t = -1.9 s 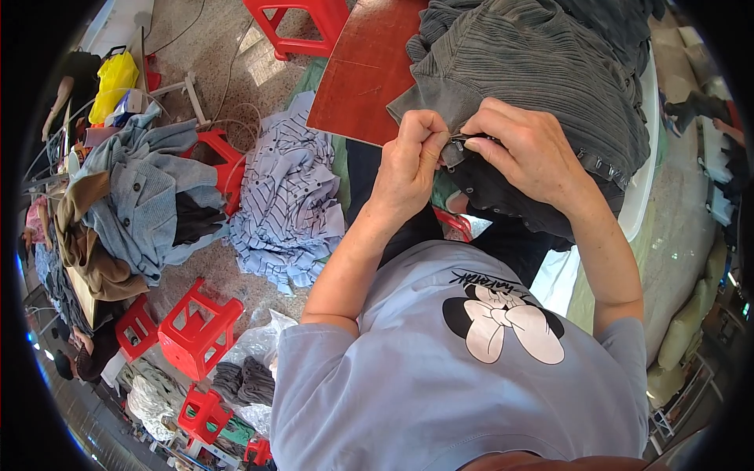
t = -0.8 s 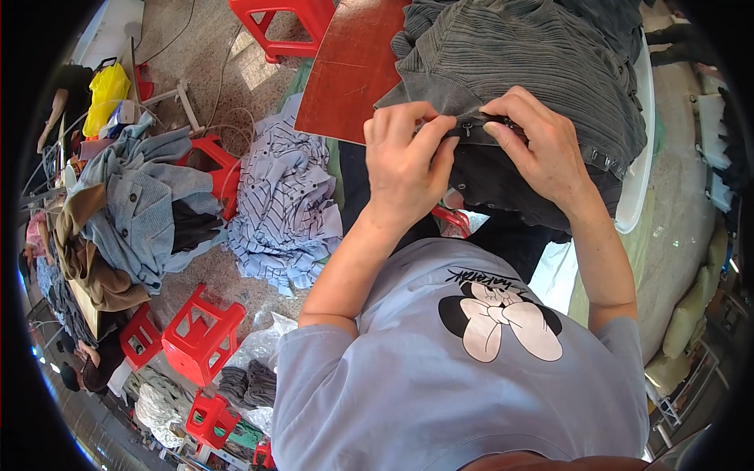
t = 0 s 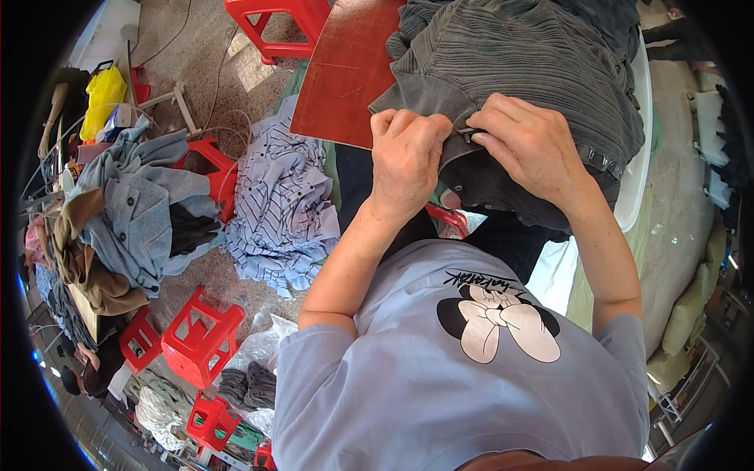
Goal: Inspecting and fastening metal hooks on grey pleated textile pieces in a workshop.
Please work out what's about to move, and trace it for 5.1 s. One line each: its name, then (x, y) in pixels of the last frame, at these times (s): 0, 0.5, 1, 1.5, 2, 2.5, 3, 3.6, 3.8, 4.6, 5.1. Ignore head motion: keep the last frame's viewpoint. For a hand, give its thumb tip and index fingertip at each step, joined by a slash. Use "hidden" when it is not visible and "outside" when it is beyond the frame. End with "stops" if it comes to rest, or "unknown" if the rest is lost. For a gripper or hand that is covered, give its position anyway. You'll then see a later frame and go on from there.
small dark thread snips: (476, 131) (515, 123) (493, 128) (513, 127) (519, 132) (504, 130) (488, 126) (477, 124) (488, 125) (488, 130) (441, 136)
left hand: (444, 129)/(446, 127) (439, 141)/(442, 123) (453, 124)/(448, 123) (473, 143)/(460, 117) (477, 134)/(471, 125) (468, 122)/(470, 120) (442, 112)/(440, 114) (439, 111)/(436, 116) (381, 101)/(377, 91) (392, 124)/(393, 126) (388, 122)/(393, 121)
right hand: (481, 138)/(481, 123) (506, 129)/(502, 114) (498, 136)/(498, 120) (514, 138)/(511, 117) (522, 138)/(518, 119) (515, 137)/(509, 118) (498, 137)/(498, 123) (489, 131)/(493, 125) (492, 131)/(496, 122) (492, 138)/(492, 125) (459, 142)/(456, 131)

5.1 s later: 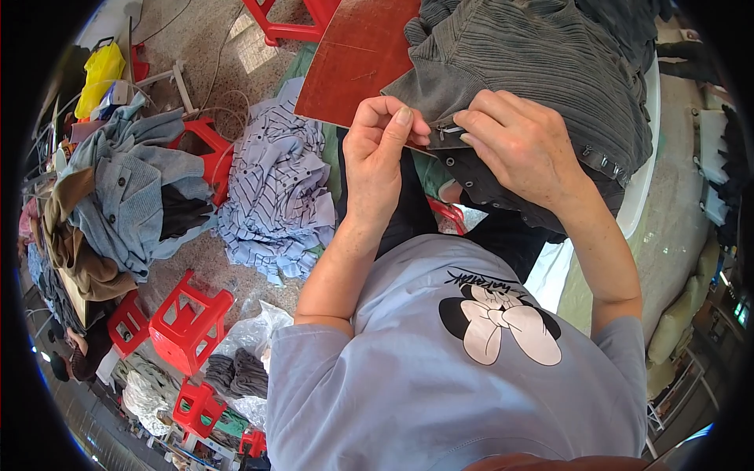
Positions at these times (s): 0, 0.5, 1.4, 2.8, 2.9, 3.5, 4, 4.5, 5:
grey pleated garment with metal hooks: (529, 73) (528, 73) (530, 78) (564, 91) (565, 91) (560, 97) (575, 98) (580, 101) (582, 103)
small dark thread snips: (457, 130) (452, 129) (554, 104) (561, 140) (561, 140) (612, 149) (593, 150) (568, 145) (566, 144)
left hand: (402, 110)/(408, 109) (405, 107)/(410, 106) (470, 164)/(473, 161) (520, 122)/(518, 120) (522, 123)/(520, 121) (545, 211)/(528, 207) (528, 127)/(537, 122) (541, 122)/(538, 120) (545, 141)/(548, 136)
right hand: (474, 137)/(473, 125) (471, 136)/(464, 121) (537, 103)/(538, 83) (558, 148)/(562, 127) (557, 148)/(562, 128) (594, 141)/(598, 127) (581, 147)/(587, 132) (568, 151)/(572, 136) (571, 151)/(574, 139)

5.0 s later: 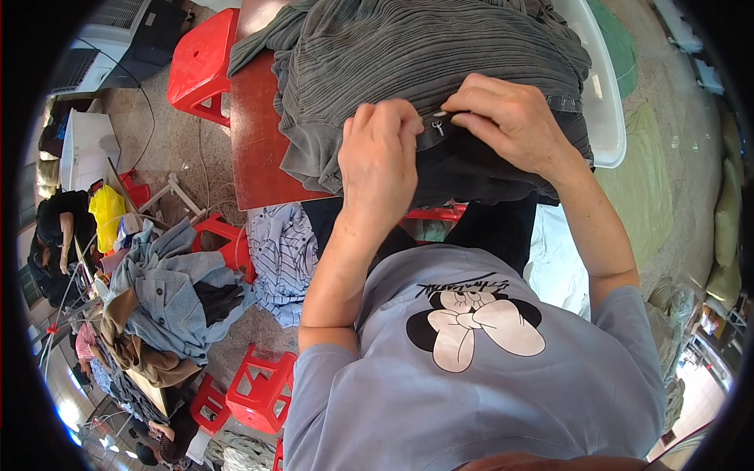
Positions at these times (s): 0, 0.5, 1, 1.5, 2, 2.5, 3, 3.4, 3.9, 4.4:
grey pleated garment with metal hooks: (426, 69) (435, 65) (439, 66) (444, 59) (447, 59) (452, 59) (451, 58) (439, 67) stops
small dark thread snips: (452, 114) (503, 109) (482, 113) (481, 111) (530, 102) (517, 106) (496, 104) (520, 102) (484, 115) (442, 121)
left hand: (420, 130)/(417, 125) (441, 121)/(444, 109) (440, 113)/(439, 112) (452, 98)/(451, 97) (480, 160)/(482, 148) (469, 107)/(469, 100) (476, 117)/(477, 112) (453, 177)/(473, 160) (403, 114)/(401, 115) (412, 106)/(407, 107)
right hand: (462, 117)/(458, 104) (493, 113)/(489, 95) (488, 120)/(483, 103) (489, 118)/(485, 103) (518, 106)/(512, 92) (509, 110)/(508, 93) (506, 112)/(504, 98) (510, 106)/(504, 91) (486, 124)/(483, 103) (452, 127)/(454, 113)

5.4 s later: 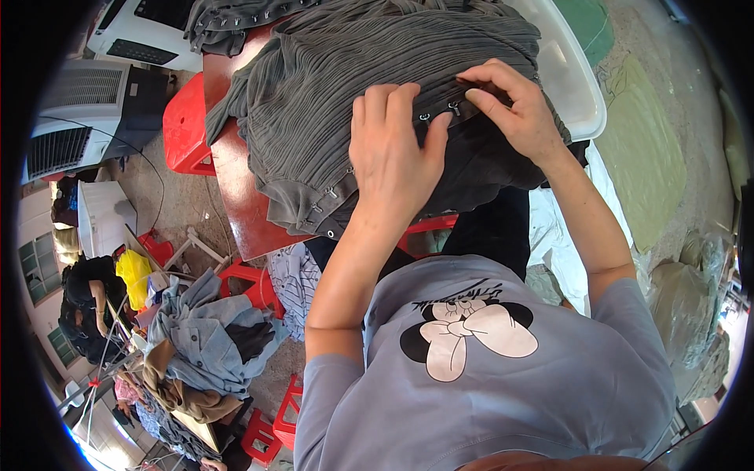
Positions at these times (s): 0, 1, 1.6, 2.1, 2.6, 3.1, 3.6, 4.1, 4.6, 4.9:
grey pleated garment with metal hooks: (379, 80) (392, 70) stops
small dark thread snips: (488, 89) (470, 110) (500, 96) (506, 92) (472, 105) (459, 107) stops
left hand: (431, 120)/(422, 103) (446, 112)/(445, 92) (448, 100)/(447, 96) (456, 115)/(455, 100) (436, 93)/(431, 95) stops
right hand: (471, 93)/(465, 78) (465, 116)/(465, 100) (481, 102)/(481, 100) (495, 91)/(487, 79) (476, 109)/(473, 94) (468, 111)/(470, 99) (468, 111)/(469, 100) (464, 111)/(466, 102) stops

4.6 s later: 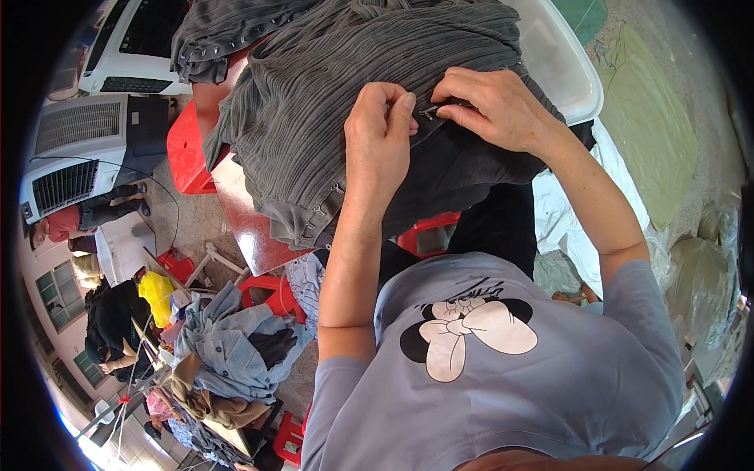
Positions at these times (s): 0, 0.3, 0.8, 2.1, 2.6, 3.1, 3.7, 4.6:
grey pleated garment with metal hooks: (366, 80) (366, 81) (366, 81) (382, 65) (386, 63) (384, 66) (381, 67) (400, 60)
small dark thread snips: (438, 107) (439, 108) (442, 106) (467, 96) (471, 89) (468, 89) (491, 73) (479, 81)
left hand: (409, 96)/(406, 103) (410, 96)/(406, 103) (406, 96)/(405, 101) (422, 95)/(418, 94) (427, 91)/(425, 92) (430, 94)/(428, 95) (470, 150)/(471, 144) (444, 114)/(438, 91)
right hand: (443, 110)/(444, 100) (440, 112)/(443, 102) (441, 110)/(443, 99) (460, 102)/(460, 85) (466, 97)/(466, 81) (463, 97)/(461, 85) (474, 79)/(473, 71) (474, 97)/(474, 62)

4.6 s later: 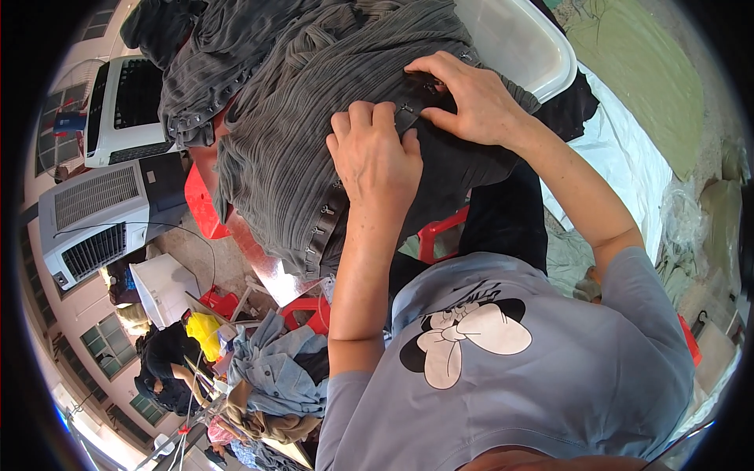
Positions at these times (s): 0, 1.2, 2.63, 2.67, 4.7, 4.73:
grey pleated garment with metal hooks: (344, 94) (350, 132) stops
small dark thread snips: (429, 87) (442, 146) (420, 159) (420, 159) (429, 154) (428, 155)
left hand: (402, 132)/(389, 112) (394, 174)/(389, 167) (393, 181)/(390, 164) (393, 181)/(390, 164) (391, 169)/(388, 164) (391, 169)/(388, 165)
right hand: (429, 104)/(417, 70) (435, 156)/(431, 137) (430, 163)/(421, 149) stops

